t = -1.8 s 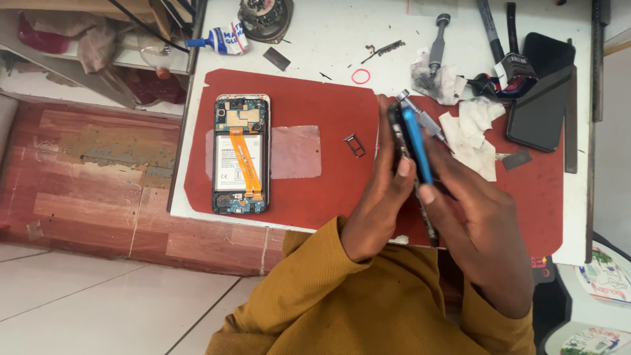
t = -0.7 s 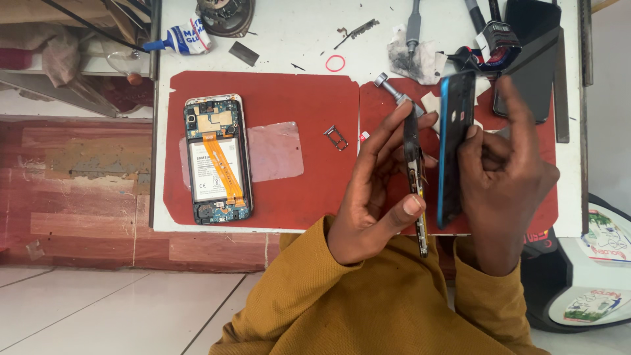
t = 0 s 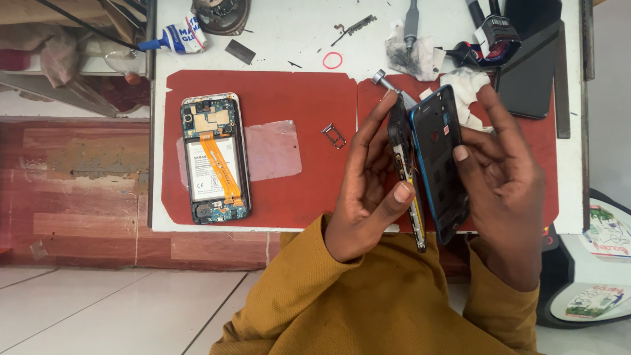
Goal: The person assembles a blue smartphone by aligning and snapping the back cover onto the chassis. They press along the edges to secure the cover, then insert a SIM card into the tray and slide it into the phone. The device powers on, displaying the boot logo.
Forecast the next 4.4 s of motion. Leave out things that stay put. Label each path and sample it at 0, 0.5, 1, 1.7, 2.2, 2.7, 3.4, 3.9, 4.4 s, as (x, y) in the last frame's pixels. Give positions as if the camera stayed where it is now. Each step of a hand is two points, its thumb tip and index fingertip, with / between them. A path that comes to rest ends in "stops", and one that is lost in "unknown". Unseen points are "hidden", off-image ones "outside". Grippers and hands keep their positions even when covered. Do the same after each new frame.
blue phone back cover: (441, 164) (450, 164) (447, 165) (441, 174) (455, 165) (469, 144) (434, 159) (407, 158) (402, 158)
phone chassis with black screen: (407, 173) (415, 177) (412, 175) (407, 167) (409, 167) (413, 168) (410, 168) (403, 161) (398, 161)
left hand: (407, 189)/(380, 110) (422, 204)/(396, 118) (415, 199)/(390, 111) (408, 178)/(382, 105) (407, 169)/(375, 100) (416, 178)/(380, 100) (417, 181)/(372, 98) (408, 181)/(371, 101) (409, 186)/(374, 101)
right hand: (458, 148)/(489, 92) (456, 148)/(457, 117) (454, 147)/(457, 114) (461, 176)/(463, 149) (472, 178)/(467, 137) (489, 165)/(473, 138) (452, 192)/(467, 160) (413, 223)/(429, 166) (406, 215)/(418, 164)

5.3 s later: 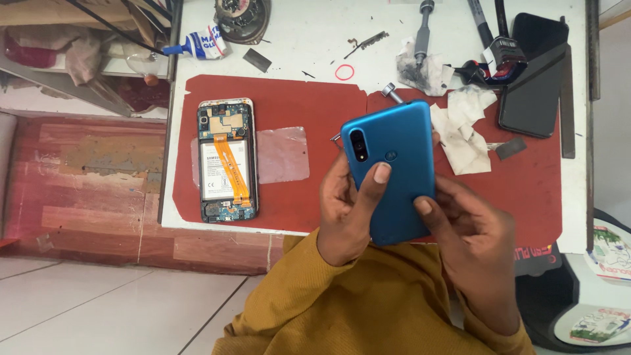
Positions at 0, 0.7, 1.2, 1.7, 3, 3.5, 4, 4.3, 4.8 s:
blue phone back cover: (392, 173) (407, 195) (428, 190) (417, 164) (428, 155) (436, 161) (433, 144) (423, 140) (419, 178)
phone chassis with black screen: hidden (407, 186) (426, 175) hidden hidden hidden hidden hidden (422, 165)
left hand: (382, 168)/(390, 145) (386, 201)/(389, 174) (343, 191)/(368, 170) (337, 141)/(341, 126) (375, 157)/(363, 112) (370, 169)/(365, 138) (357, 164)/(354, 135) (348, 154)/(348, 131) (356, 177)/(355, 154)
right hand: (420, 199)/(420, 173) (464, 191)/(457, 172) (483, 179)/(480, 165) (480, 177)/(453, 171) (491, 174)/(471, 157) (485, 176)/(475, 162) (503, 168)/(474, 169) (498, 180)/(498, 148) (496, 164)/(507, 150)

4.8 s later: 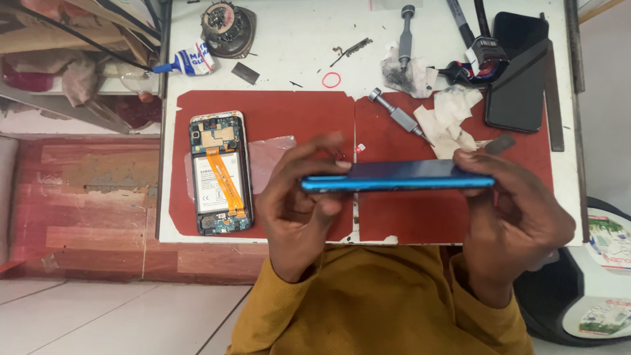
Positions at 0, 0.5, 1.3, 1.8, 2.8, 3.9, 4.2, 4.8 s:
blue phone back cover: (397, 183) (359, 181) (355, 181) (348, 182) (350, 192) (372, 162) (395, 144) (397, 145)
phone chassis with black screen: (399, 171) (381, 178) (355, 189) (352, 190) hidden (372, 180) (377, 201) (372, 202)
left hand: (334, 187)/(334, 164) (324, 183)/(325, 177) (337, 181)/(333, 181) (336, 184)/(333, 182) (345, 190)/(341, 190) (384, 166)/(374, 135) (401, 174)/(390, 144) (395, 171)/(392, 140)
right hand: (472, 165)/(479, 152) (424, 180)/(413, 163) (397, 187)/(392, 163) (382, 178)/(370, 161) (368, 199)/(372, 162) (406, 174)/(399, 144) (425, 187)/(410, 185) (421, 189)/(408, 184)

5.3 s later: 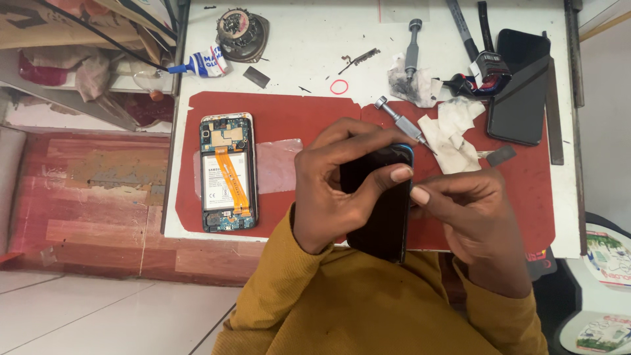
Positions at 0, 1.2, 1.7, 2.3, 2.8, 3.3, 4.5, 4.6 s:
blue phone back cover: (406, 151) (388, 182) (385, 178) (400, 204) (418, 196) (410, 196) (388, 176) (389, 184)
phone chassis with black screen: (380, 203) (372, 193) (371, 192) (406, 201) (413, 196) (405, 197) hidden hidden
left hand: (406, 173)/(401, 145) (360, 138)/(362, 122) (361, 147)/(357, 126) (357, 178)/(381, 171) (405, 171)/(402, 104) (384, 169)/(405, 143) (380, 178)/(371, 165) (386, 188)/(372, 174)
right hand: (422, 194)/(414, 191) (396, 217)/(389, 177) (400, 194)/(374, 161) (438, 258)/(421, 198) (440, 189)/(403, 179) (421, 186)/(392, 189) (408, 183)/(419, 164) (409, 191)/(417, 172)

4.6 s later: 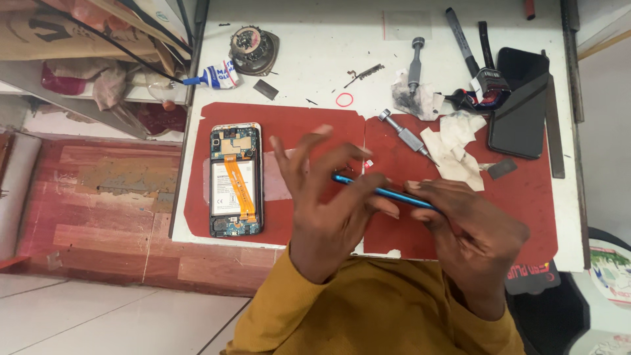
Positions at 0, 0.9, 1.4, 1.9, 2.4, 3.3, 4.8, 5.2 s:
blue phone back cover: (394, 196) (411, 219) (399, 190) (399, 182) (375, 183) hidden (456, 213) (413, 197)
phone chassis with black screen: hidden hidden hidden (392, 182) (382, 173) (442, 163) (413, 221) (394, 211)
left hand: (391, 200)/(378, 185) (393, 213)/(396, 211) (413, 196)/(328, 134) (392, 214)/(360, 126) (392, 231)/(351, 126) (415, 229)/(396, 156) (433, 249)/(454, 185) (406, 238)/(454, 190)
right hand: (413, 203)/(422, 184) (430, 214)/(425, 203) (431, 215)/(446, 199) (399, 222)/(419, 187) (384, 228)/(395, 198) (495, 173)/(503, 128) (489, 242)/(478, 219) (463, 235)/(460, 206)

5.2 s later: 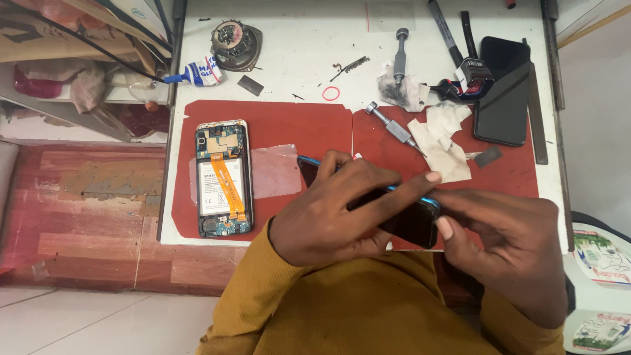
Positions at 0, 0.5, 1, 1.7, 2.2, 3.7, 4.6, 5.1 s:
blue phone back cover: (392, 187) (390, 186) (407, 199) (382, 139) (364, 132) (363, 136) (331, 154) (357, 160)
phone chassis with black screen: (375, 202) (373, 201) (373, 201) (368, 149) (350, 139) (348, 141) (333, 172) hidden
left hand: (387, 228)/(428, 177) (386, 232)/(425, 174) (379, 234)/(411, 174) (396, 179)/(312, 77) (394, 160)/(296, 80) (398, 185)/(289, 80) (357, 195)/(276, 89) (357, 213)/(312, 92)
right hand: (442, 222)/(439, 194) (440, 207)/(436, 188) (457, 219)/(430, 209) (428, 203)/(430, 173) (414, 197)/(411, 169) (422, 204)/(414, 177) (384, 228)/(392, 177) (397, 215)/(386, 173)

